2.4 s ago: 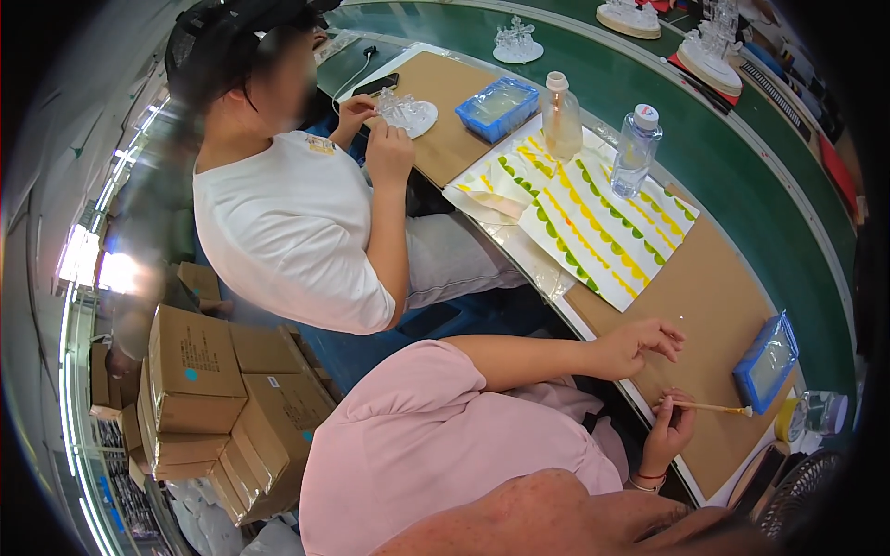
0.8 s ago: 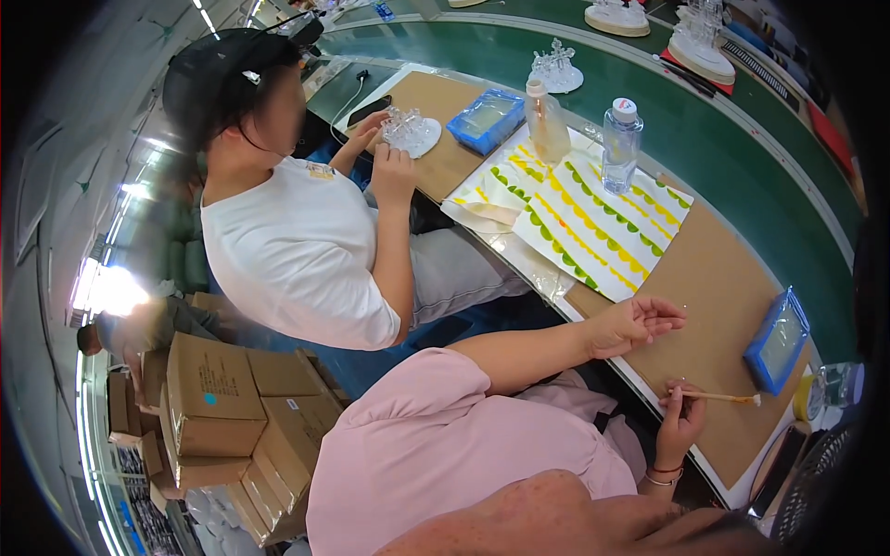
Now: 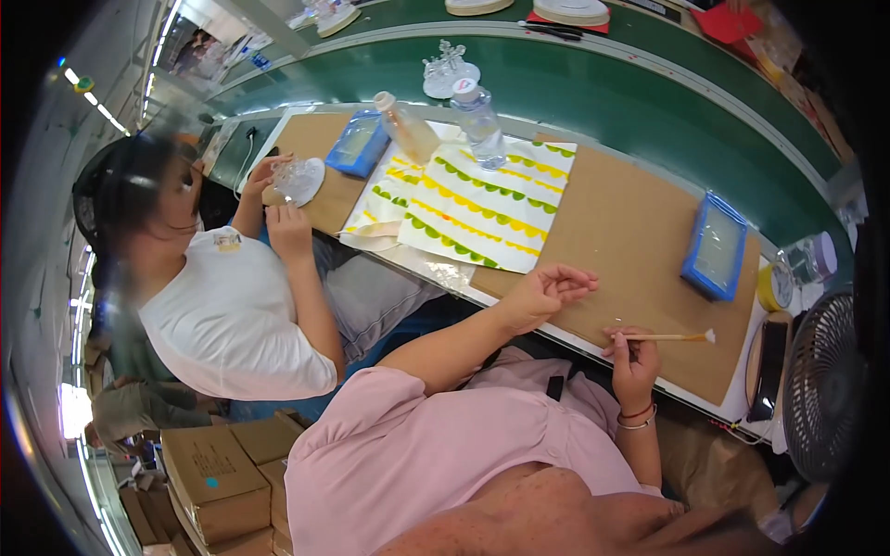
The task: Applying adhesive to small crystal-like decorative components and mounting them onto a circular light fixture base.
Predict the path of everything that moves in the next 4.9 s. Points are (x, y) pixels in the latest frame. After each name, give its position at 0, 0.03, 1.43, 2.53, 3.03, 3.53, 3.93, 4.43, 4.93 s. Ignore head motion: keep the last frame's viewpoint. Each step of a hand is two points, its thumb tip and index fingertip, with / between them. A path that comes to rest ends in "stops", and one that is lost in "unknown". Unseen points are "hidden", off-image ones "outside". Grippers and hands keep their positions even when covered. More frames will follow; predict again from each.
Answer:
white round base with clear crystal decorations: (449, 74) (449, 74) (519, 89) (621, 289) (634, 283) (634, 281) stops
thin wooden glue brush: (665, 336) (665, 342) (728, 330) (731, 266) (739, 279) (693, 340) (660, 318) (666, 310) (658, 300)
left hand: (567, 306)/(581, 277) (569, 307)/(584, 278) (518, 55)/(520, 53) (603, 270)/(602, 254) (606, 271)/(610, 246) (600, 274)/(614, 248) (609, 267)/(620, 246) (616, 260)/(625, 248) (621, 261)/(631, 249)
right hand: (620, 336)/(618, 332) (621, 336)/(620, 332) (704, 376)/(717, 362) (738, 249)/(740, 257) (759, 272)/(755, 275) (724, 365)/(722, 355) (656, 342)/(669, 336) (676, 322)/(681, 319) (675, 308)/(676, 309)

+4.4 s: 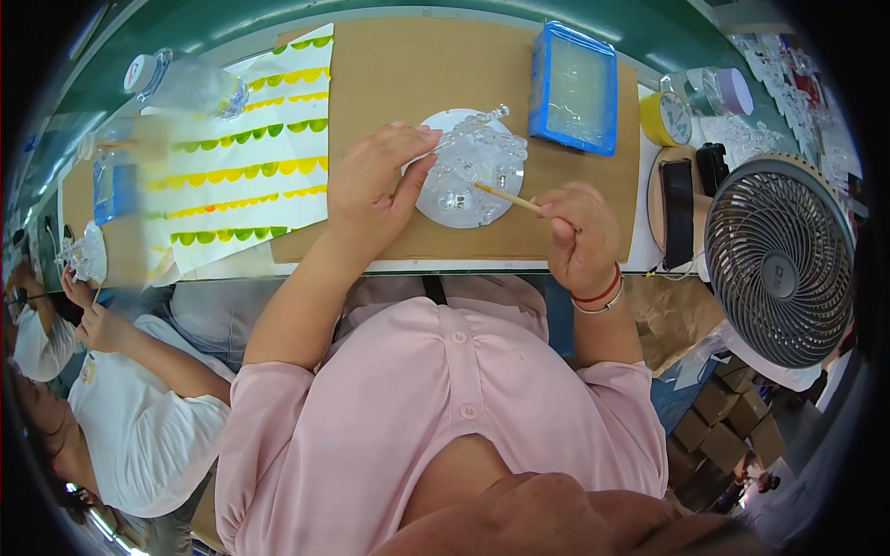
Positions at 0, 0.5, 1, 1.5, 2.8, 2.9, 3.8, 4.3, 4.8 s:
white round base with clear crystal decorations: (469, 167) (468, 168) (466, 170) (469, 170) (473, 179) (474, 179) (478, 197) stops
thin wooden glue brush: (520, 202) (503, 195) (473, 198) (469, 203) (493, 172) (501, 178) (530, 203) (548, 206) (573, 212)
left hand: (426, 154)/(431, 139) (434, 152)/(442, 137) (442, 152)/(449, 133) (443, 150)/(457, 133) (437, 140)/(453, 124) (442, 139)/(454, 124) (448, 157)/(451, 146) (443, 161)/(446, 149) (434, 161)/(442, 148)
right hand: (539, 216)/(547, 208) (532, 203)/(534, 199) (500, 204)/(503, 199) (469, 239)/(480, 230) (494, 179)/(504, 171) (504, 190)/(510, 182) (538, 197)/(543, 189) (561, 204)/(558, 196) (584, 217)/(580, 207)

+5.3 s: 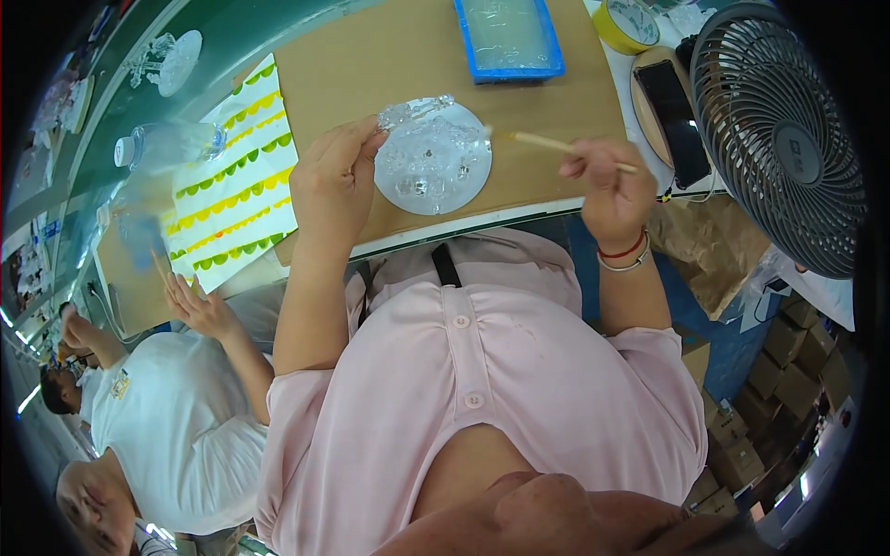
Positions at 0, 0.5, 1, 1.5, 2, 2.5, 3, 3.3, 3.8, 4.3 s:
thin wooden glue brush: (567, 149) (498, 208) (535, 146) (531, 163) (521, 184) (593, 106) (573, 74) (547, 168) (520, 183) (527, 162)
left hand: (376, 137)/(374, 124) (377, 135)/(374, 122) (378, 135)/(376, 123) (378, 134)/(375, 121) (374, 135)/(367, 124) (369, 150)/(355, 131) (369, 152)/(351, 120) (373, 145)/(357, 104) (363, 169)/(349, 146) (381, 158)/(358, 127)
right hand: (593, 152)/(576, 148) (515, 211)/(514, 209) (556, 144)/(548, 142) (544, 169)/(543, 170) (533, 198)/(535, 195) (622, 115)/(612, 107) (596, 77)/(591, 70) (574, 165)/(565, 158) (534, 177)/(534, 176) (539, 156)/(538, 151)

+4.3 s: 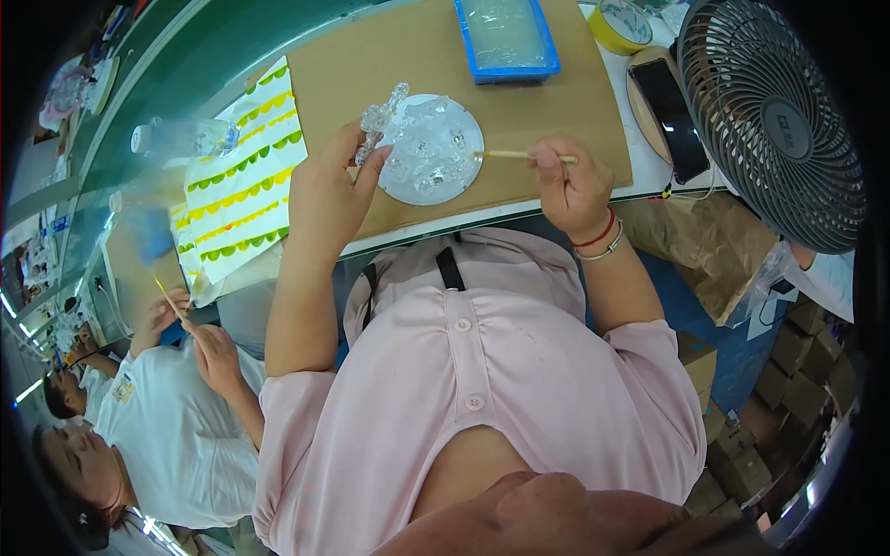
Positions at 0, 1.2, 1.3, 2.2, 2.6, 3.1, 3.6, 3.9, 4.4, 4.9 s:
white round base with clear crystal decorations: (426, 149) (426, 153) (429, 155) (426, 168) (426, 158) (427, 158) (429, 156) (430, 155) (428, 153) (425, 150)
thin wooden glue brush: (526, 156) (519, 187) (526, 183) (521, 186) (517, 178) (504, 200) (498, 212) (511, 205) (520, 190) (507, 204)
left hand: (387, 154)/(366, 125) (380, 174)/(358, 194) (387, 186)/(360, 199) (411, 229)/(397, 129) (434, 215)/(386, 136) (436, 207)/(386, 136) (442, 205)/(386, 134) (450, 208)/(384, 132) (444, 206)/(395, 127) (416, 184)/(364, 120)
right hand: (537, 149)/(536, 146) (531, 183)/(532, 183) (533, 182)/(535, 182) (521, 196)/(528, 193) (518, 193)/(525, 188) (513, 228)/(517, 216) (504, 253)/(516, 237) (516, 234)/(521, 222) (526, 200)/(528, 196) (522, 208)/(522, 206)

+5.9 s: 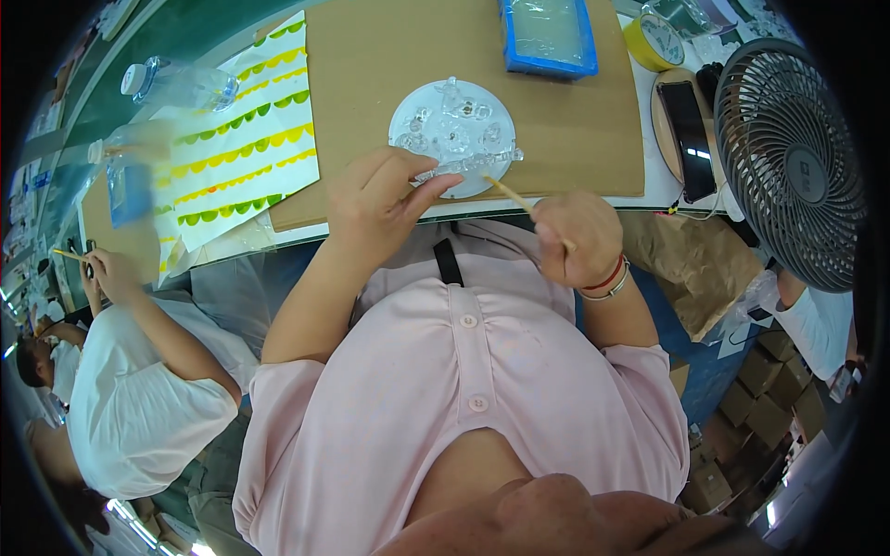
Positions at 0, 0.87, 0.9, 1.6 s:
thin wooden glue brush: (523, 203) (565, 171) (561, 173) (602, 63)
left hand: (450, 182)/(427, 163) (443, 189)/(421, 124) (449, 189)/(425, 125) (415, 155)/(421, 139)
right hand: (539, 218)/(542, 216) (584, 174)/(576, 171) (583, 178)/(576, 175) (623, 55)/(619, 58)

